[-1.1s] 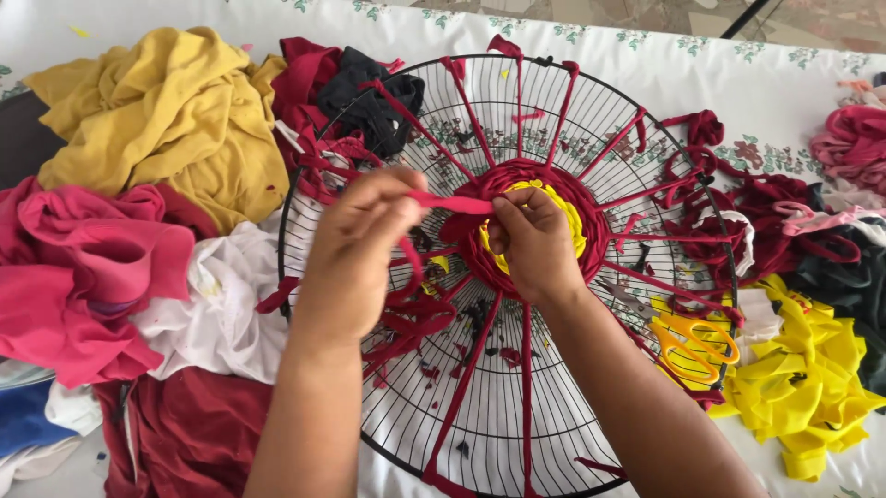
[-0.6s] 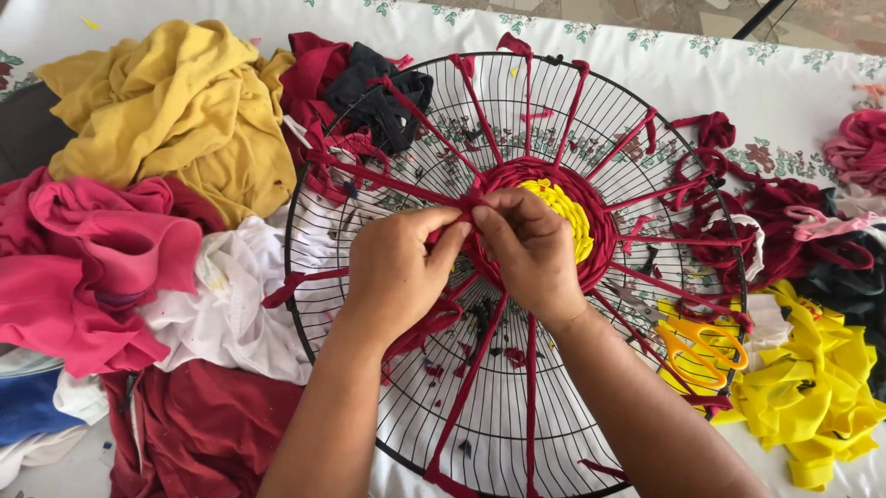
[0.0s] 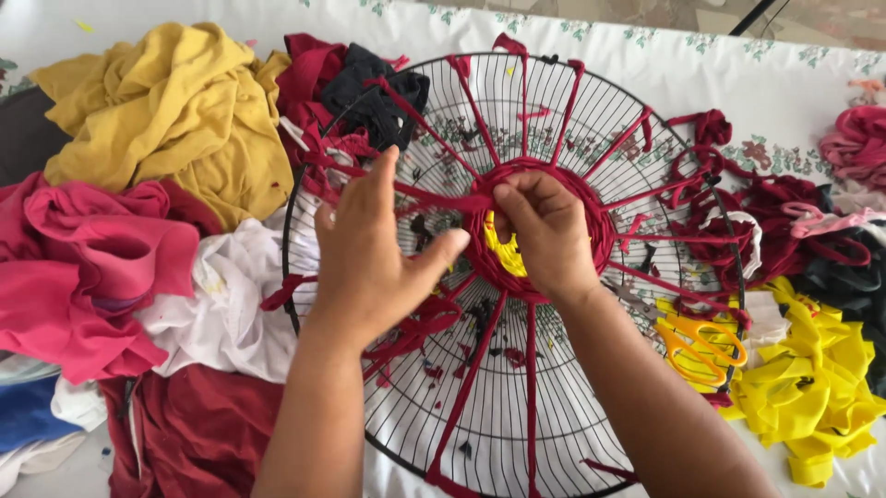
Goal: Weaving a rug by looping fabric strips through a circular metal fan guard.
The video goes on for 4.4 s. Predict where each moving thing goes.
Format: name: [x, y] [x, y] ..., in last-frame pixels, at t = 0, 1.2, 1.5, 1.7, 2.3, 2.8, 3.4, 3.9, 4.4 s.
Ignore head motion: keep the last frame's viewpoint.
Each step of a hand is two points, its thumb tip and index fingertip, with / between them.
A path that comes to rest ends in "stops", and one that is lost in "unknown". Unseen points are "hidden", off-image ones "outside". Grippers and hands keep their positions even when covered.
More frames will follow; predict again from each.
long dark red fabric strip: [446, 206] [458, 214] [459, 219] [452, 217] [438, 215] [431, 223] [469, 240] [403, 276] [399, 301]
left hand: [463, 231]/[391, 153] [442, 216]/[451, 230] [443, 221]/[448, 239] [425, 216]/[429, 233] [412, 226]/[417, 247] [415, 222]/[417, 241] [458, 259]/[454, 283] [414, 209]/[422, 229] [419, 232]/[424, 253]
right hand: [504, 193]/[497, 195] [475, 194]/[474, 197] [470, 198]/[469, 200] [478, 196]/[476, 187] [472, 202]/[469, 197] [476, 197]/[444, 221] [475, 174]/[469, 186] [441, 278]/[430, 250] [447, 300]/[435, 286]

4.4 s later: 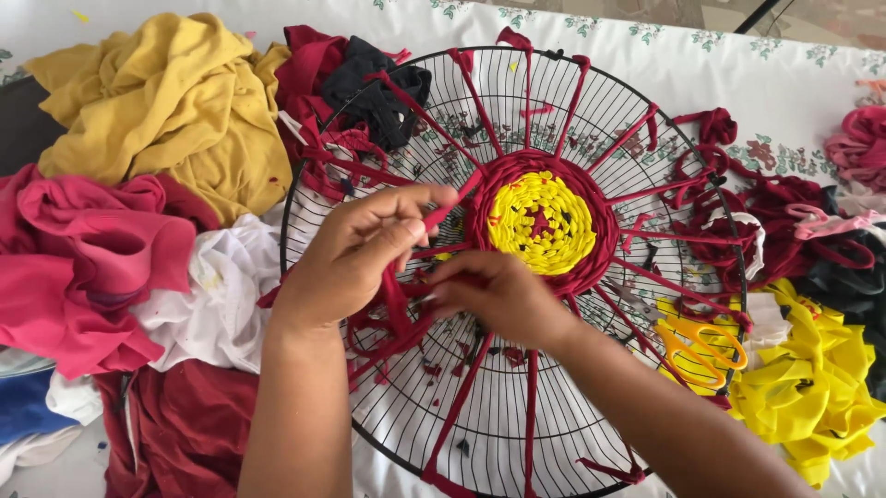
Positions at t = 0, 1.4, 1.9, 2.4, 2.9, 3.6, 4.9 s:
long dark red fabric strip: [396, 293] [521, 232] [497, 250] [484, 237] [480, 246] [539, 167] [426, 218]
left hand: [416, 224]/[421, 245] [453, 222]/[439, 216] [433, 199]/[426, 202] [427, 226]/[417, 217] [445, 240]/[437, 230] [444, 229]/[436, 224] [443, 223]/[442, 221]
right hand: [444, 293]/[432, 279] [583, 211]/[574, 188] [565, 212]/[545, 199] [550, 207]/[537, 189] [524, 258]/[521, 254] [553, 150]/[564, 146] [412, 255]/[419, 259]

